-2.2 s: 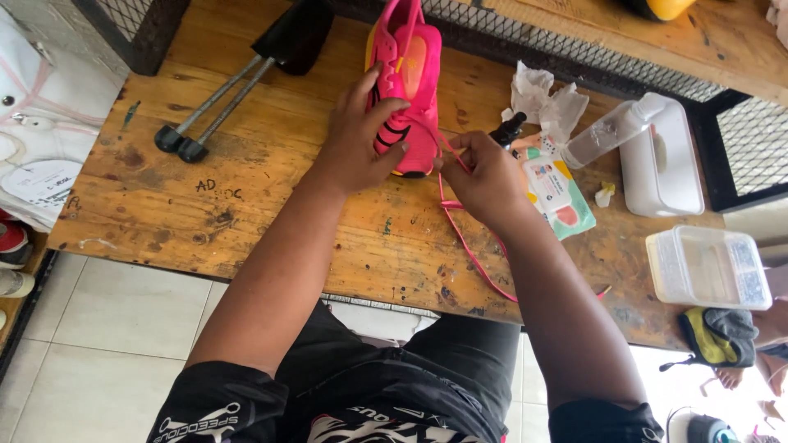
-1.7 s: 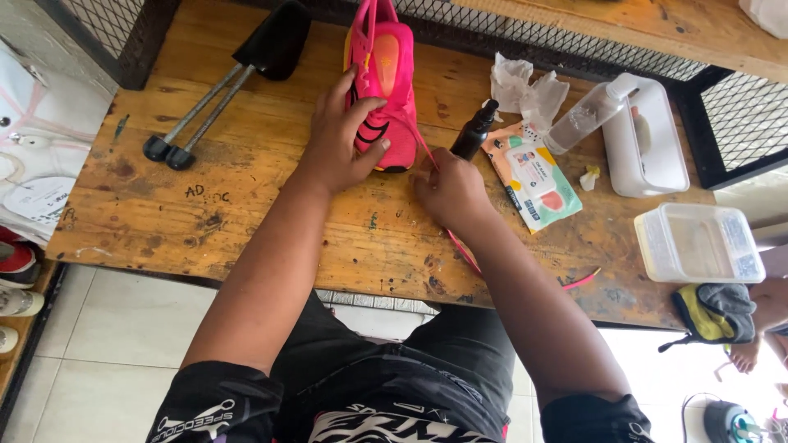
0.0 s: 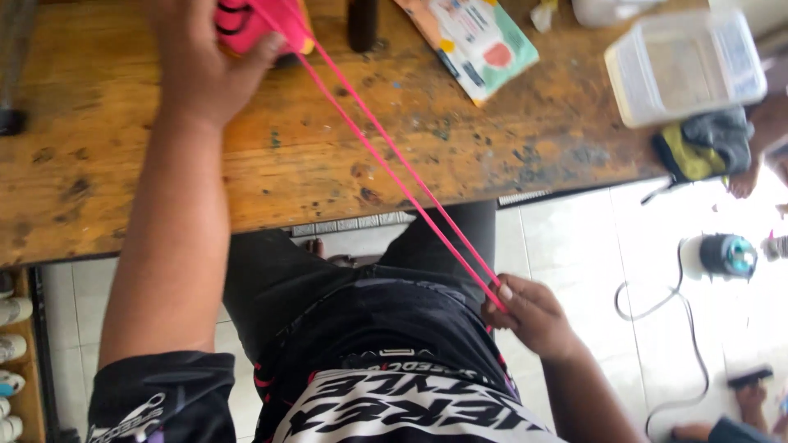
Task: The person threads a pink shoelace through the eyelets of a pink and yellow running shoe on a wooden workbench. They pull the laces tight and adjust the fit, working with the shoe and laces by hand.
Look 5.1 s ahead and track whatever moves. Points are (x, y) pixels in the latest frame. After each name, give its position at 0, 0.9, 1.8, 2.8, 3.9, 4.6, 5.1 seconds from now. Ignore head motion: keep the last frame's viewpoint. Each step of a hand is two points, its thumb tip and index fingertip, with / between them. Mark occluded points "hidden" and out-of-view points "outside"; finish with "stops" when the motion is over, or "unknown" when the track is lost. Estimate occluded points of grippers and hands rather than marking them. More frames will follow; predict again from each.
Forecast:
pink and yellow running shoe: (265, 20) (259, 17) outside outside outside outside outside
pink shoelace: (392, 166) (402, 169) (350, 125) (365, 124) (356, 116) (355, 119) (354, 126)
right hand: (500, 289)/(493, 313) (527, 299)/(518, 317) (442, 165)/(440, 162) outside outside outside outside

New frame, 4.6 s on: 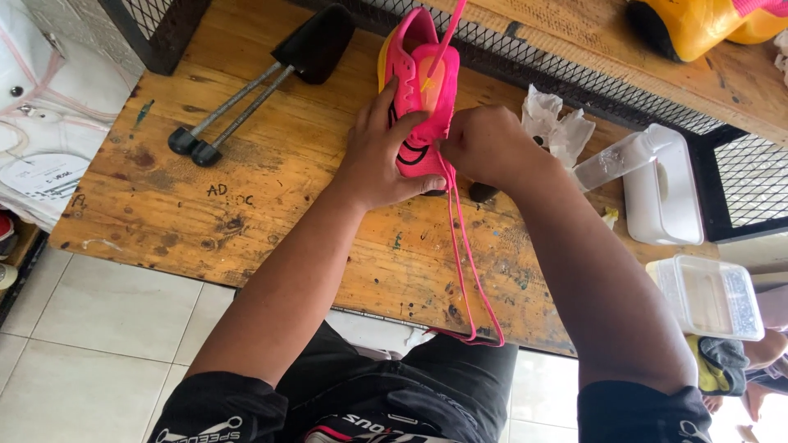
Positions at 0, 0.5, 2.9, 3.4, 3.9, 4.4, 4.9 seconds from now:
pink shoelace: (459, 246) (461, 253) (468, 276) (453, 284) (462, 299) (459, 307) (458, 312)
left hand: (443, 185)/(429, 118) (444, 184)/(443, 128) unknown
right hand: (448, 144)/(466, 157) (463, 147)/(464, 159) (508, 386)/(501, 417) (491, 409)/(481, 441) (511, 420)/outside (513, 435)/outside outside

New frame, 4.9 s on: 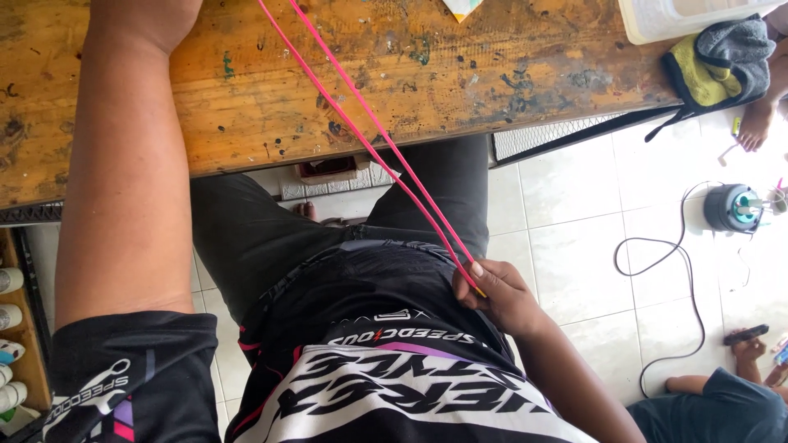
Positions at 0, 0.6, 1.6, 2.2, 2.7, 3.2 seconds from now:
pink shoelace: (376, 141) (361, 118) (332, 92) (317, 145) (317, 150) (338, 139)
left hand: (278, 95)/(262, 101) outside/(229, 34) outside/(277, 17) (342, 202)/(369, 216) (363, 267)/(409, 271) (392, 252)/(423, 243)
right hand: (471, 263)/(452, 293) (468, 276)/(456, 305) (444, 270)/(419, 271) (405, 348)/(372, 362) (409, 313)/(389, 331) (425, 282)/(400, 272)

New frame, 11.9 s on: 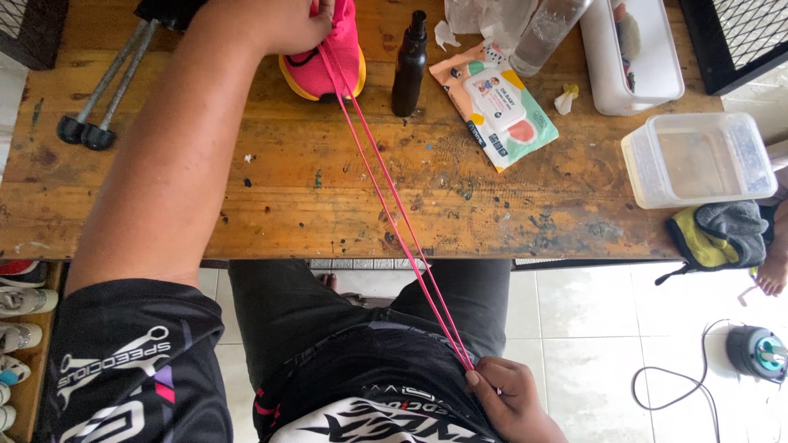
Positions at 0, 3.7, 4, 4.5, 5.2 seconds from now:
pink and yellow running shoe: (327, 52) (265, 101) (269, 125) (285, 138) (245, 115)
pink shoelace: (394, 209) (442, 241) (451, 255) (436, 274) (374, 263)
left hand: (331, 4)/(298, 32) (264, 36)/(266, 25) (296, 77)/(296, 66) (310, 87)/(322, 74) (284, 154)/(292, 141)
right hand: (470, 372)/(470, 394) (566, 376)/(547, 365) (593, 357)/(575, 345) (569, 304)/(557, 323) (442, 224)/(447, 210)

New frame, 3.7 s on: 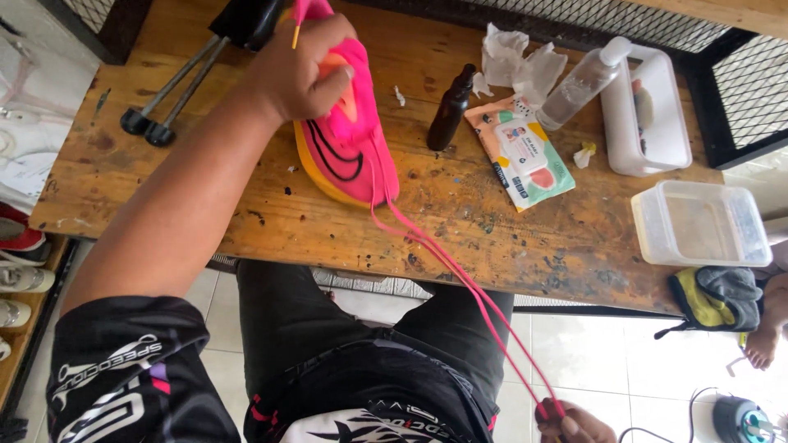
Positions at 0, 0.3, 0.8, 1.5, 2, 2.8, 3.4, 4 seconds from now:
pink and yellow running shoe: (345, 123) (353, 145) (363, 157) (347, 134) stops
pink shoelace: (456, 271) (467, 284) (461, 298) (407, 279) (407, 262) (397, 169) (401, 181) (414, 177)
left hand: (345, 69)/(347, 60) (371, 107)/(371, 97) (380, 116)/(391, 107) (350, 170)/(359, 160) (366, 188)/(364, 191) (378, 159)/(377, 155) (387, 172)/(390, 167) (347, 140)/(361, 138)
right hand: (567, 418)/(547, 405) (598, 399)/(580, 386) (587, 340)/(572, 357) (476, 251)/(481, 240) (392, 208)/(398, 203) (403, 158)/(395, 150) (385, 166)/(385, 167) (411, 143)/(411, 150)

